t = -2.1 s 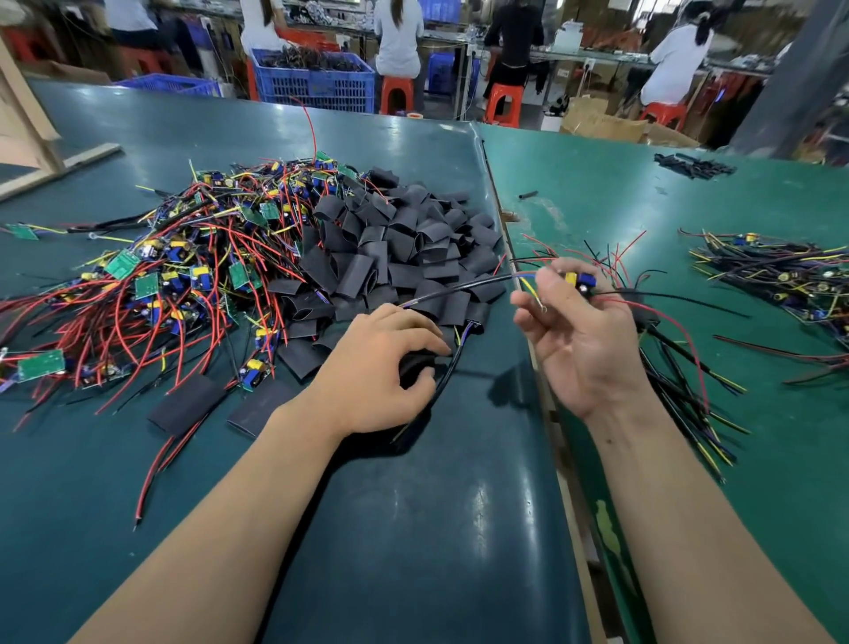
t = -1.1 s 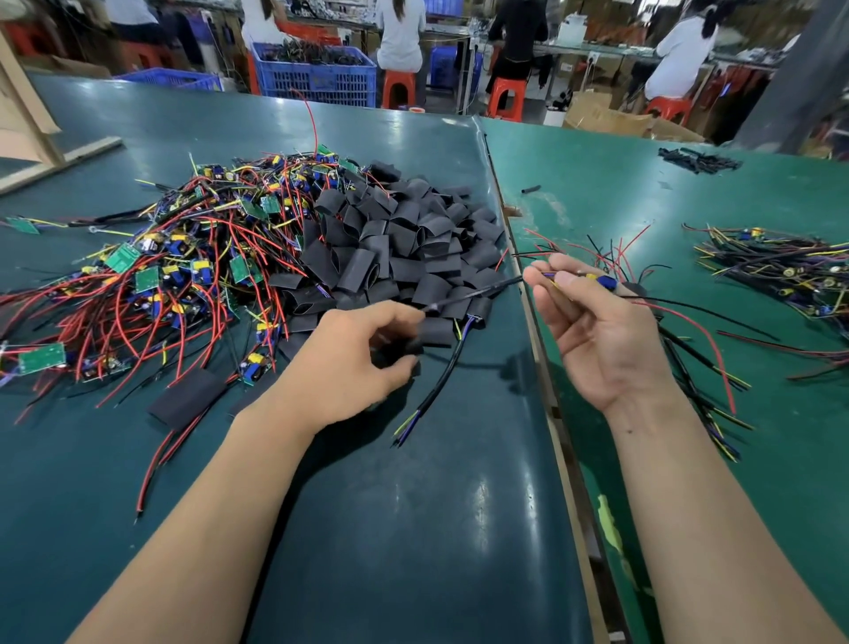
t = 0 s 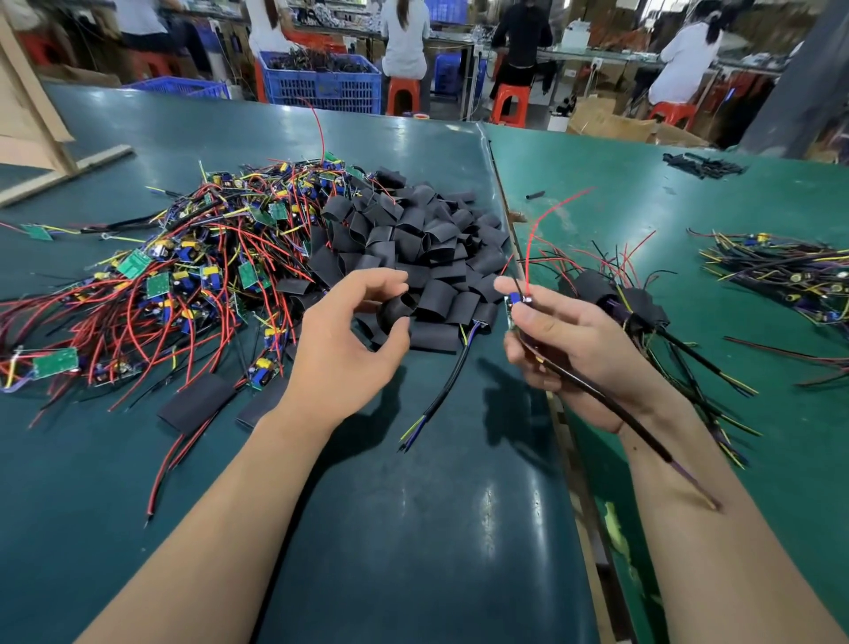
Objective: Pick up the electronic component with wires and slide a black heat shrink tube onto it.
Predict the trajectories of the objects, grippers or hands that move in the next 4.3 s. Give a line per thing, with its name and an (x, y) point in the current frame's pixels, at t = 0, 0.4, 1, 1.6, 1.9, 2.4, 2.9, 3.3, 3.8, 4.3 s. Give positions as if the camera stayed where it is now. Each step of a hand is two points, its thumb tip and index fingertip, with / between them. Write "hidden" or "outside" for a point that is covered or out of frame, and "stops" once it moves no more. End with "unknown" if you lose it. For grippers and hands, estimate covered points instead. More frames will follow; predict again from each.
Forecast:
small circuit board with wires: (517, 303) (551, 271) (608, 247) (610, 288) (611, 294) (621, 292) (587, 300) (576, 304) (572, 307) (579, 306)
black heat shrink tube: (395, 315) (406, 313) (408, 313) (409, 315) (411, 315) (428, 328) (416, 308) (412, 307) (411, 306) (429, 332)
left hand: (400, 321)/(403, 278) (410, 321)/(412, 281) (411, 322)/(413, 280) (413, 323)/(413, 281) (416, 323)/(414, 278) (431, 337)/(428, 287) (422, 318)/(413, 271) (420, 316)/(404, 265) (418, 316)/(401, 264) (425, 346)/(430, 293)
right hand: (515, 313)/(490, 286) (561, 287)/(529, 251) (591, 272)/(583, 230) (571, 265)/(554, 257) (559, 276)/(544, 268) (589, 252)/(580, 257) (543, 272)/(526, 264) (529, 280)/(506, 280) (523, 290)/(497, 291) (559, 263)/(535, 287)

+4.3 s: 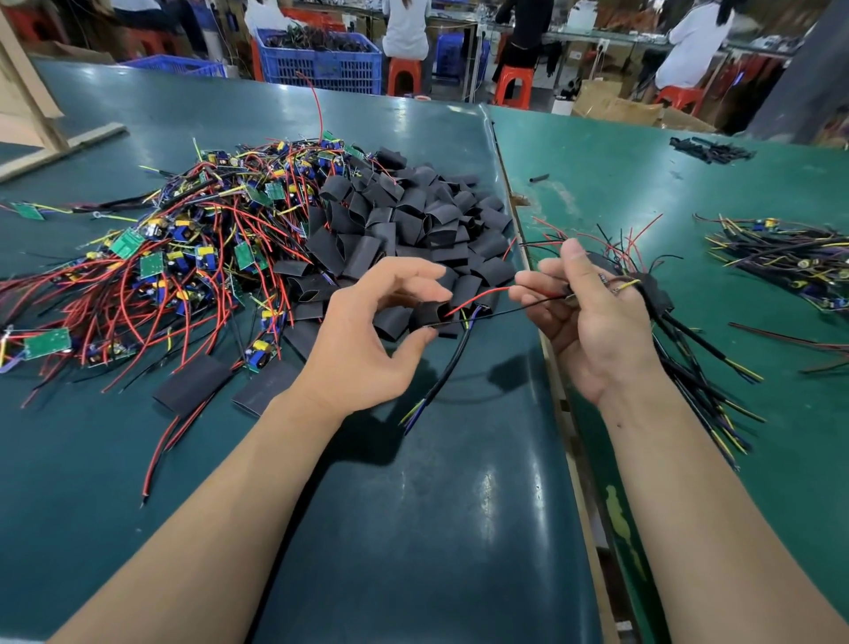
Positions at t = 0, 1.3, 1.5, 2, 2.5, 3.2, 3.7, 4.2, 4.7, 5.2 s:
small circuit board with wires: (584, 288) (498, 288) (483, 290) (469, 289) (465, 289) (450, 306) (450, 307) (451, 313) (447, 323) (455, 302)
left hand: (426, 328)/(430, 273) (447, 323)/(447, 269) (452, 323)/(455, 270) (451, 312)/(453, 266) (453, 320)/(452, 264) (475, 341)/(433, 287) (461, 325)/(441, 289) (461, 324)/(424, 306) (450, 341)/(445, 303) (461, 322)/(449, 284)
right hand: (564, 243)/(539, 268) (492, 291)/(496, 271) (477, 298)/(487, 273) (483, 298)/(483, 274) (481, 299)/(483, 279) (455, 315)/(470, 303) (462, 320)/(473, 307) (456, 330)/(473, 314) (458, 339)/(461, 311) (474, 307)/(472, 294)

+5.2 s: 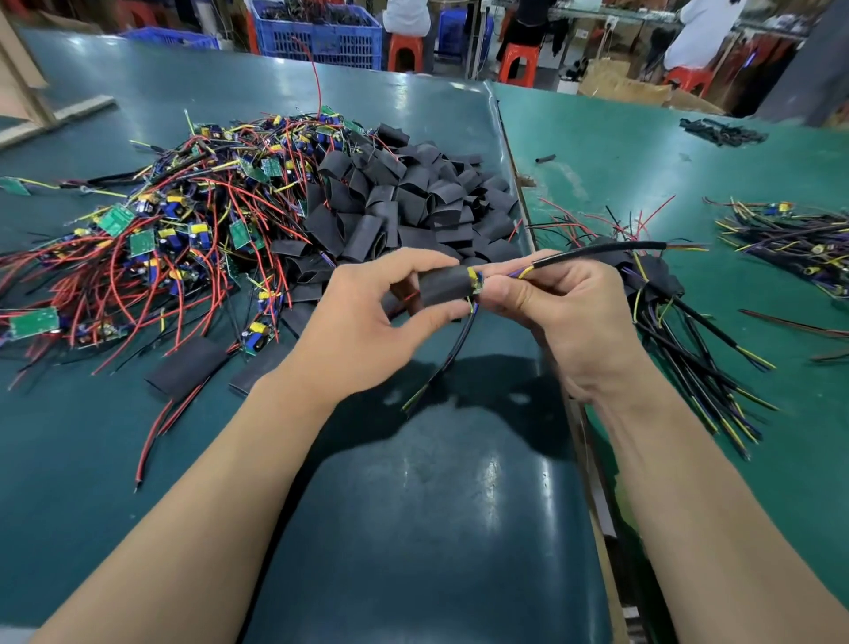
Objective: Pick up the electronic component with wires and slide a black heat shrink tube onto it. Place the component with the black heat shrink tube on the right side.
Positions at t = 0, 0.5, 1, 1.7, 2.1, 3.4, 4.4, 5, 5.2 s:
small circuit board with wires: (464, 281) (475, 290) (474, 293) (483, 289) (662, 261) (659, 263) hidden hidden hidden
black heat shrink tube: (444, 285) (464, 295) (468, 296) (481, 289) (662, 261) (659, 263) hidden hidden hidden
small circuit board with wires: hidden hidden hidden hidden hidden (312, 180) (580, 236) (644, 207) (621, 218)
black heat shrink tube: hidden hidden hidden hidden hidden hidden (419, 317) (426, 279) (421, 274)
left hand: (468, 304)/(456, 265) (494, 337)/(469, 260) (487, 323)/(481, 252) (483, 315)/(469, 245) (416, 247)/(412, 226) (333, 205)/(338, 191) (439, 318)/(444, 296) (442, 290)/(427, 257) (437, 286)/(419, 245)
right hand: (482, 288)/(481, 274) (500, 275)/(494, 277) (494, 288)/(477, 280) (489, 282)/(493, 306) (663, 262)/(622, 266) (524, 247)/(499, 285) (577, 242)/(559, 216) (607, 207)/(610, 202) (581, 226)/(599, 204)

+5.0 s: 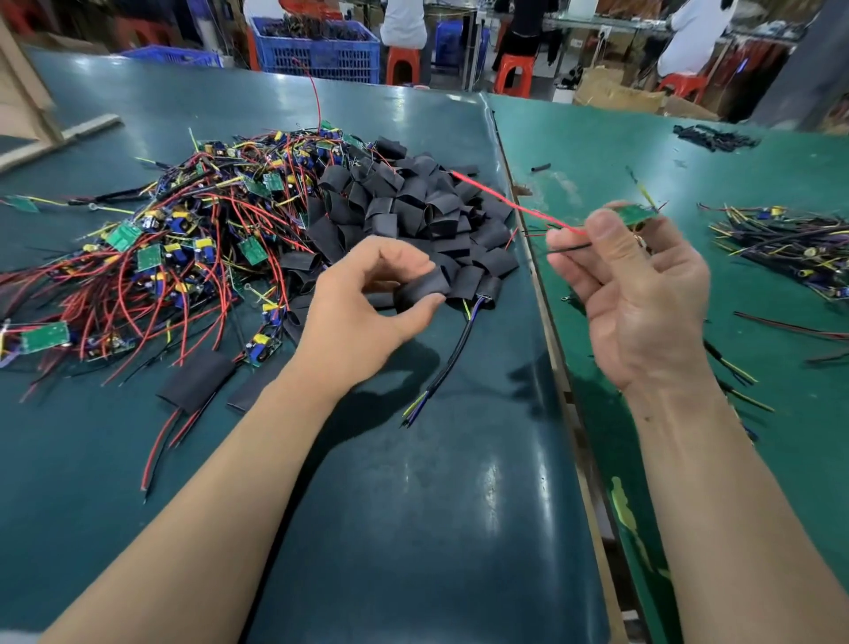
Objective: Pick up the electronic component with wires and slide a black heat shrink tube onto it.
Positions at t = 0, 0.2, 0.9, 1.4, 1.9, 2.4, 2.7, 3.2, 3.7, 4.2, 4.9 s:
small circuit board with wires: (631, 216) (611, 227) (565, 250) (607, 252) (600, 267) (606, 263) (605, 265) (601, 270) (586, 290) (580, 290) (518, 291)
black heat shrink tube: (423, 288) (418, 284) (417, 285) (418, 284) (415, 283) (408, 269) (403, 269) (405, 267) (408, 271) (416, 288) (447, 308)
left hand: (439, 298)/(423, 267) (434, 294)/(416, 256) (437, 296)/(418, 251) (431, 296)/(412, 253) (430, 294)/(408, 248) (421, 284)/(394, 243) (418, 283)/(392, 241) (418, 285)/(390, 241) (423, 284)/(394, 240) (429, 300)/(419, 258) (465, 321)/(455, 275)
right hand: (596, 216)/(599, 212) (572, 235)/(589, 214) (561, 239)/(561, 228) (562, 240)/(573, 229) (546, 263)/(564, 245) (549, 253)/(565, 237) (547, 255)/(561, 245) (562, 262)/(566, 247) (535, 290)/(538, 281) (529, 291)/(538, 279) (531, 251)/(493, 252)

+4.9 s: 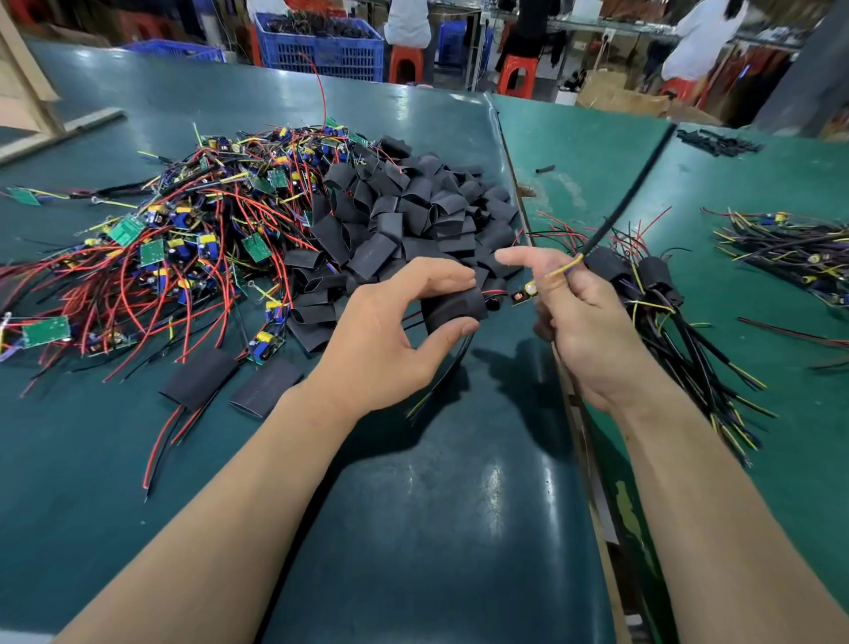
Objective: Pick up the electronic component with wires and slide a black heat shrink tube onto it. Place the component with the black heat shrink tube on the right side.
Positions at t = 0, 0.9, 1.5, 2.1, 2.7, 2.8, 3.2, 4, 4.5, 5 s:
small circuit board with wires: (525, 292) (483, 295) (470, 298) (456, 297) (638, 257) (637, 261) (685, 277) stops
black heat shrink tube: (454, 308) (445, 307) (455, 300) (451, 298) (638, 257) (637, 261) (685, 277) stops
left hand: (470, 322)/(462, 275) (468, 328)/(467, 267) (474, 316)/(469, 263) (476, 318)/(469, 269) (434, 276)/(427, 246) (425, 272)/(421, 245) (418, 271)/(421, 250) (308, 268)/(291, 273) (242, 263)/(208, 243) (228, 254)/(209, 253)
right hand: (538, 252)/(500, 252) (494, 302)/(501, 278) (487, 309)/(484, 288) (511, 288)/(501, 281) (652, 257)/(620, 262) (646, 269)/(603, 272) (649, 260)/(602, 259) (530, 276)/(514, 289) (528, 279)/(514, 294) (521, 285)/(509, 300)

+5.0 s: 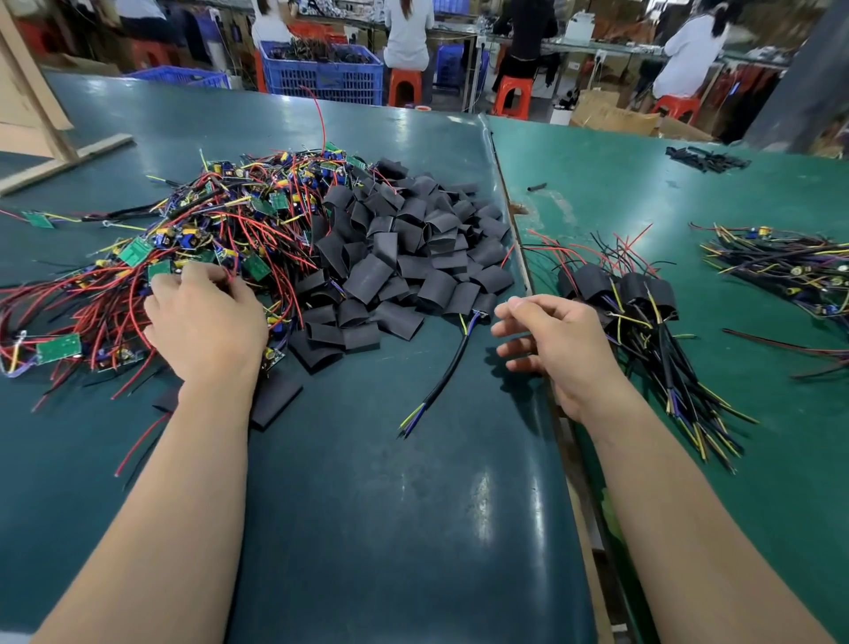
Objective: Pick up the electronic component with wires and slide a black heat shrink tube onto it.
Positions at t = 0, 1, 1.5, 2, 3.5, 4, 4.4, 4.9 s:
small circuit board with wires: (223, 280) (502, 299) (573, 262) (579, 263) (584, 272) (574, 275) (576, 277) (547, 281)
black heat shrink tube: hidden hidden hidden (388, 285) (410, 372) (409, 308) (409, 309) (425, 313)
left hand: (231, 274)/(212, 272) (438, 315)/(443, 309) (382, 314)/(376, 300) (393, 291)/(379, 268) (414, 388)/(434, 347) (418, 323)/(420, 281) (423, 329)/(424, 282) (439, 334)/(432, 289)
right hand: (509, 300)/(497, 314) (507, 274)/(496, 279) (569, 257)/(568, 243) (563, 257)/(557, 252) (566, 266)/(564, 258) (558, 269)/(557, 264) (540, 277)/(549, 267) (523, 283)/(518, 273)

